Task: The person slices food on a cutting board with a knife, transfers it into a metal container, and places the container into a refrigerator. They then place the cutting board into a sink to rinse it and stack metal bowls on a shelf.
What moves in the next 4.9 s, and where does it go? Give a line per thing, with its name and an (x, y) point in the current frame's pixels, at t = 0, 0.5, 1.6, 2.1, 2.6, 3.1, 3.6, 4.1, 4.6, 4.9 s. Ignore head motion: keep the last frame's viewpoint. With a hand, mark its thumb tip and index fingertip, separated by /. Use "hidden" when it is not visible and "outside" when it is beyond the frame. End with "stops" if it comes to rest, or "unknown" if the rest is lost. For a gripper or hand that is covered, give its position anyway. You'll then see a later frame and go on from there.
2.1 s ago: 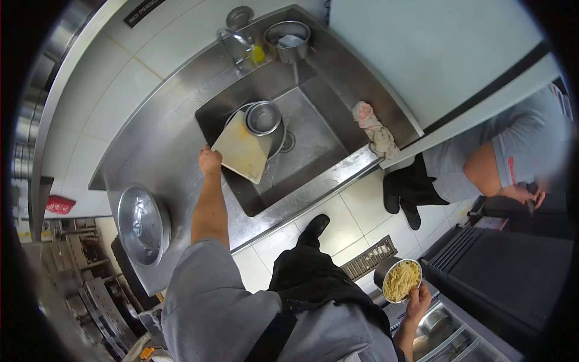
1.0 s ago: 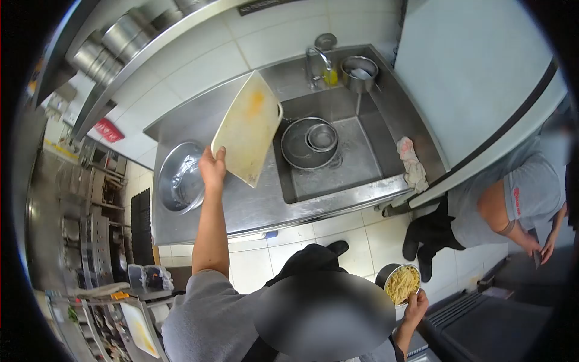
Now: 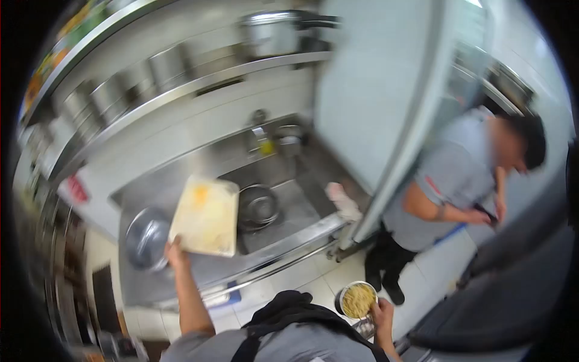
stained white cutting board: (206, 217) (233, 237) (238, 273) hidden hidden hidden hidden hidden hidden hidden
metal container of sliced yellow food: (356, 300) (381, 315) (408, 318) outside outside outside (505, 332) (505, 306) (492, 298) (481, 303)
left hand: (178, 234)/(176, 232) (194, 236)/(194, 233) (247, 244)/(246, 235) (415, 332)/(424, 326) outside outside (476, 328)/(472, 326) (471, 307)/(468, 304) (457, 299)/(454, 297) (455, 305)/(452, 303)
right hand: (373, 302)/(374, 304) (384, 317)/(382, 318) (401, 322)/(402, 323) outside outside outside unknown

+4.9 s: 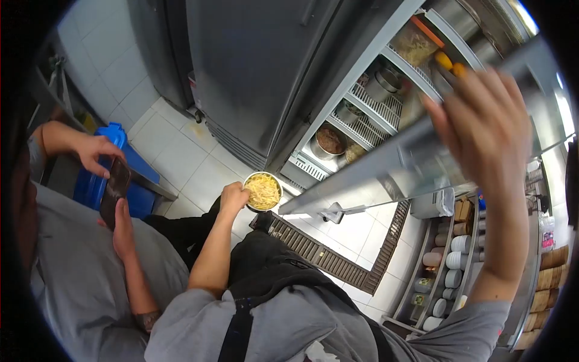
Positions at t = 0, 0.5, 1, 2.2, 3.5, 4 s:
metal container of sliced yellow food: (262, 192) (358, 152) (402, 106) (440, 90) hidden hidden
glass refrigerator door: (434, 163) (451, 253) (467, 262) (493, 228) hidden hidden
left hand: (246, 188)/(243, 192) (332, 148)/(330, 149) (390, 96)/(387, 101) (353, 217)/(351, 224) (280, 287)/(277, 289) outside

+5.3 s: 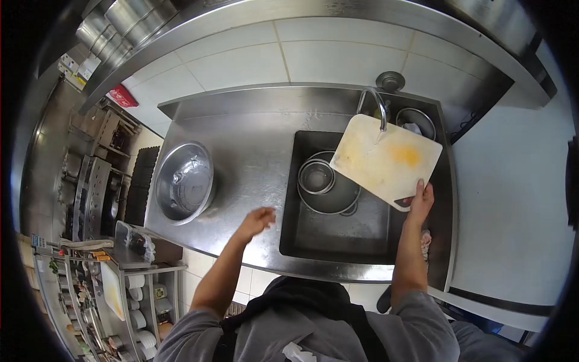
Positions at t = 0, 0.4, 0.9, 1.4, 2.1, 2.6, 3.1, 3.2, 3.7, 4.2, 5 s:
stained white cutting board: (387, 161) (335, 164) (366, 154) (402, 213) (411, 254) (380, 286) (390, 296) (401, 307) (409, 343) (403, 327) (402, 328)
curved chrome faucet: (373, 100) (373, 100) (373, 100) (366, 110) (372, 105) (372, 105) (372, 105) (372, 105) (372, 105) (367, 109) (360, 102)
left hand: (273, 211)/(273, 207) (255, 164)/(265, 168) (299, 142)/(295, 134) (359, 143)/(368, 130) (300, 231)/(306, 224) (299, 246)/(306, 238) (317, 246)/(323, 238) (325, 234)/(330, 226) (361, 142)/(362, 144) (367, 125)/(365, 130) (359, 112)/(361, 108)
right hand: (421, 179)/(416, 180) (392, 183)/(387, 184) (410, 169)/(405, 169) (425, 231)/(425, 230) (427, 289)/(429, 287) (397, 318)/(401, 315) (401, 324)/(403, 322) (412, 337)/(414, 334) outside (409, 358)/(403, 361) (408, 356)/(404, 358)

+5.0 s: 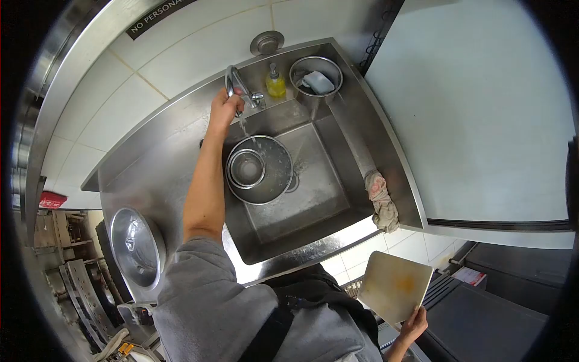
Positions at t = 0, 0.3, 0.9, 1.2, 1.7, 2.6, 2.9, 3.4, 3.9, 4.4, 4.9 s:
stained white cutting board: (395, 287) (393, 287) (393, 282) (393, 282) (396, 285) (459, 319) (489, 315) hidden hidden hidden hidden
curved chrome faucet: (234, 85) (248, 86) (252, 89) (253, 88) stops
left hand: (239, 96)/(240, 91) (239, 99)/(244, 92) (268, 100)/(268, 102) (269, 101)/(268, 102) (266, 160)/(270, 164) (486, 273)/(488, 266) unknown
right hand: (418, 304)/(417, 306) (416, 305)/(414, 307) (417, 302)/(414, 306) (417, 301)/(415, 303) (417, 300)/(416, 303) (458, 330)/(460, 327) (484, 328)/(486, 326) unknown

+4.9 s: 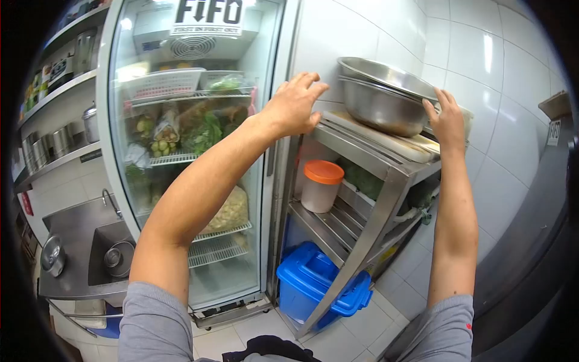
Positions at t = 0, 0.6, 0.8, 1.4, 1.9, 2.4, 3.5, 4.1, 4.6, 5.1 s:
large perforated steel colander: (387, 77) (389, 73) (399, 67) (456, 59) (428, 73) (364, 84) (375, 66) (161, 186) (49, 250) (79, 186)
large steel mixing bowl: (384, 109) (384, 109) (384, 109) (415, 120) (416, 117) (358, 109) (382, 109) (217, 234) (83, 285) (89, 221)
left hand: (317, 108)/(324, 83) (316, 91)/(325, 72) (352, 97)/(355, 79) (431, 110)/(414, 111) (400, 94)/(400, 88) (215, 334)/(215, 341) (236, 234)/(241, 230) (155, 298)/(156, 264) (57, 314)/(57, 303) (68, 308)/(69, 306)
right hand: (429, 97)/(436, 87) (417, 62)/(430, 72) (433, 58)/(443, 69) (501, 57)/(501, 57) (457, 61)/(469, 70) (389, 244)/(389, 238) (431, 93)/(442, 93) (258, 202)/(279, 164) (52, 266)/(58, 247) (83, 193)/(94, 199)

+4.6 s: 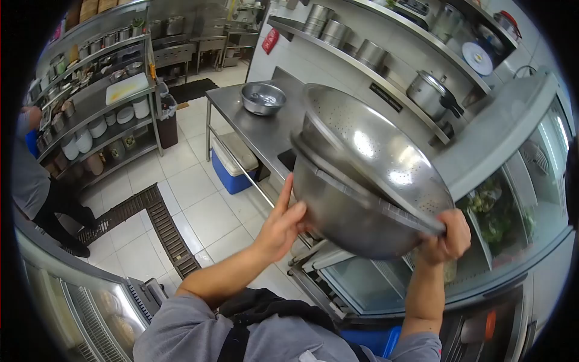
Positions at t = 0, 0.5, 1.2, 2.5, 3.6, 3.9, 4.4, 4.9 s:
large perforated steel colander: (375, 158) (379, 114) (359, 135) hidden hidden hidden hidden hidden
large steel mixing bowl: (353, 213) (353, 140) (338, 162) hidden hidden hidden hidden hidden
left hand: (301, 202)/(292, 176) (257, 160)/(255, 155) (224, 213)/(222, 217) unknown
right hand: (420, 220)/(440, 216) (389, 130)/(388, 144) (368, 144)/(373, 154) unknown

